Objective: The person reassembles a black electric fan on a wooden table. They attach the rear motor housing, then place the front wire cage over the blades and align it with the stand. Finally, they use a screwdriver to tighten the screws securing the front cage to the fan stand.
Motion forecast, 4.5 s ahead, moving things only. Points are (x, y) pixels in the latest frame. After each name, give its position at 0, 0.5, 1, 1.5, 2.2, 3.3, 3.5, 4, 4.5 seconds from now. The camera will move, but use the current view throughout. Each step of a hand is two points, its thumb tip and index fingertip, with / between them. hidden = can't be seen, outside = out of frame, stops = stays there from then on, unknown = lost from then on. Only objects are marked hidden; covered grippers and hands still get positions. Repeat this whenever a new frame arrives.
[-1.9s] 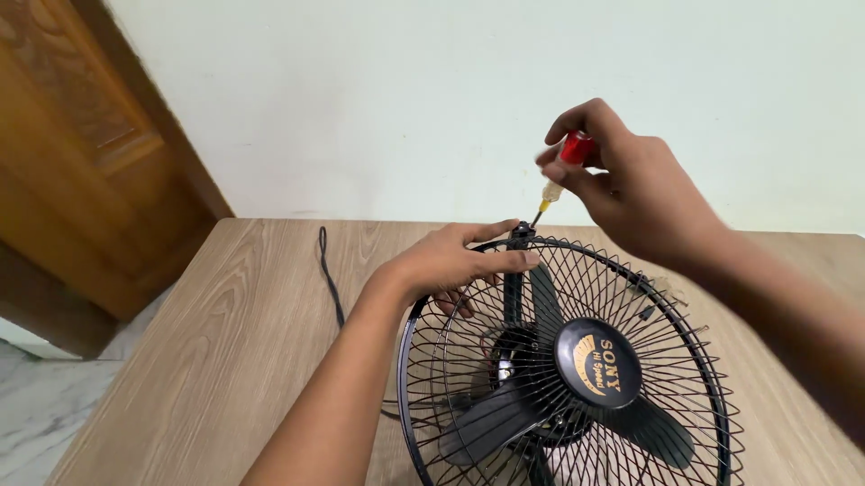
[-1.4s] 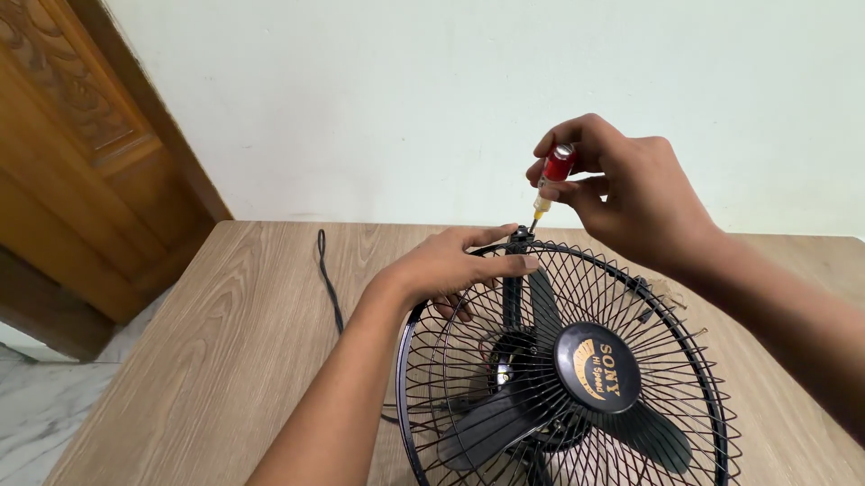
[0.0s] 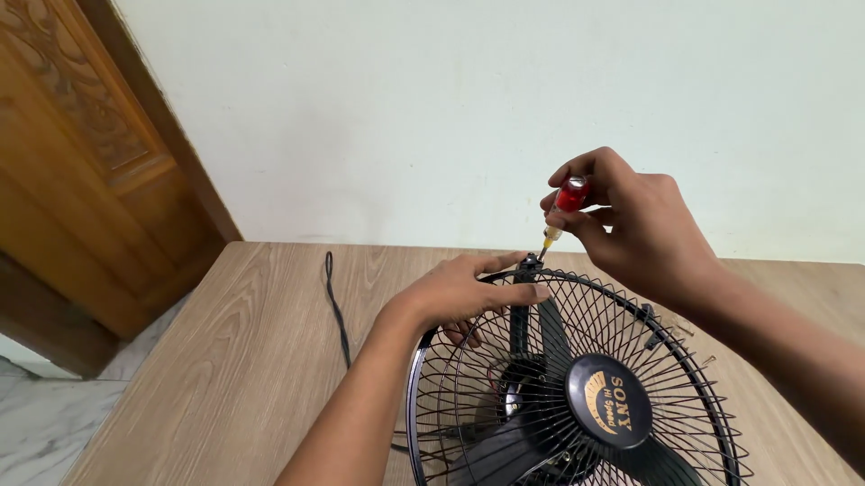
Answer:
red-capped tester screwdriver: (560, 216) (556, 208) (552, 210) (555, 193) (708, 331) (603, 214) (569, 241) (577, 238) (558, 244)
small metal screw: hidden hidden hidden hidden hidden (548, 238) (544, 242) (533, 251) (522, 262)
right hand: (558, 213)/(567, 182) (534, 206)/(573, 176) (550, 210)/(552, 172) (555, 174)/(582, 157) (692, 352)/(713, 341) (568, 232)/(566, 226) (538, 255)/(534, 240) (541, 252)/(538, 240) (537, 261)/(530, 244)

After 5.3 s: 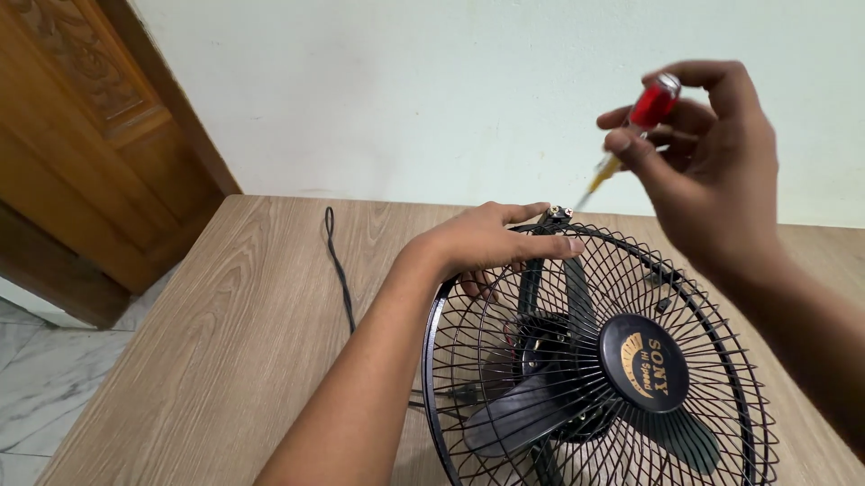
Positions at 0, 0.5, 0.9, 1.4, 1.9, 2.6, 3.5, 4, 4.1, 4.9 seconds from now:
red-capped tester screwdriver: (627, 139) (604, 165) (593, 169) (581, 164) (596, 158) (590, 162) (585, 151) (582, 155) stops
right hand: (618, 133)/(654, 82) (597, 163)/(643, 110) (589, 168)/(600, 129) (601, 157)/(607, 125) (612, 143)/(614, 120) (606, 151)/(616, 118) (597, 145)/(598, 95) (579, 139)/(581, 105) (580, 143)/(575, 105) (593, 133)/(592, 97)

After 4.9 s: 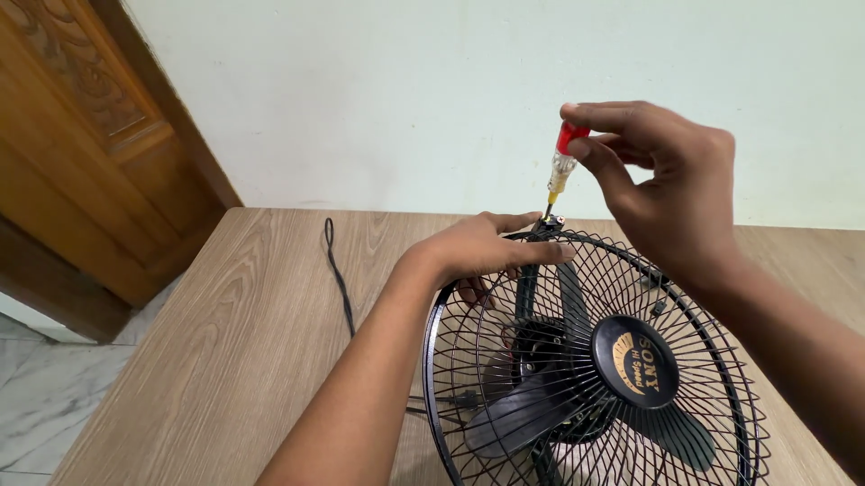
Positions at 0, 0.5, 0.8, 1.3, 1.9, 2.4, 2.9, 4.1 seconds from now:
red-capped tester screwdriver: (562, 166) (565, 168) (560, 168) (567, 168) (571, 168) (610, 145) (595, 169) (554, 169)
right hand: (576, 147)/(574, 113) (566, 142)/(569, 118) (567, 155)/(569, 121) (559, 155)/(600, 119) (575, 155)/(600, 121) (615, 150)/(660, 96) (603, 167)/(634, 120) (562, 168)/(555, 112)

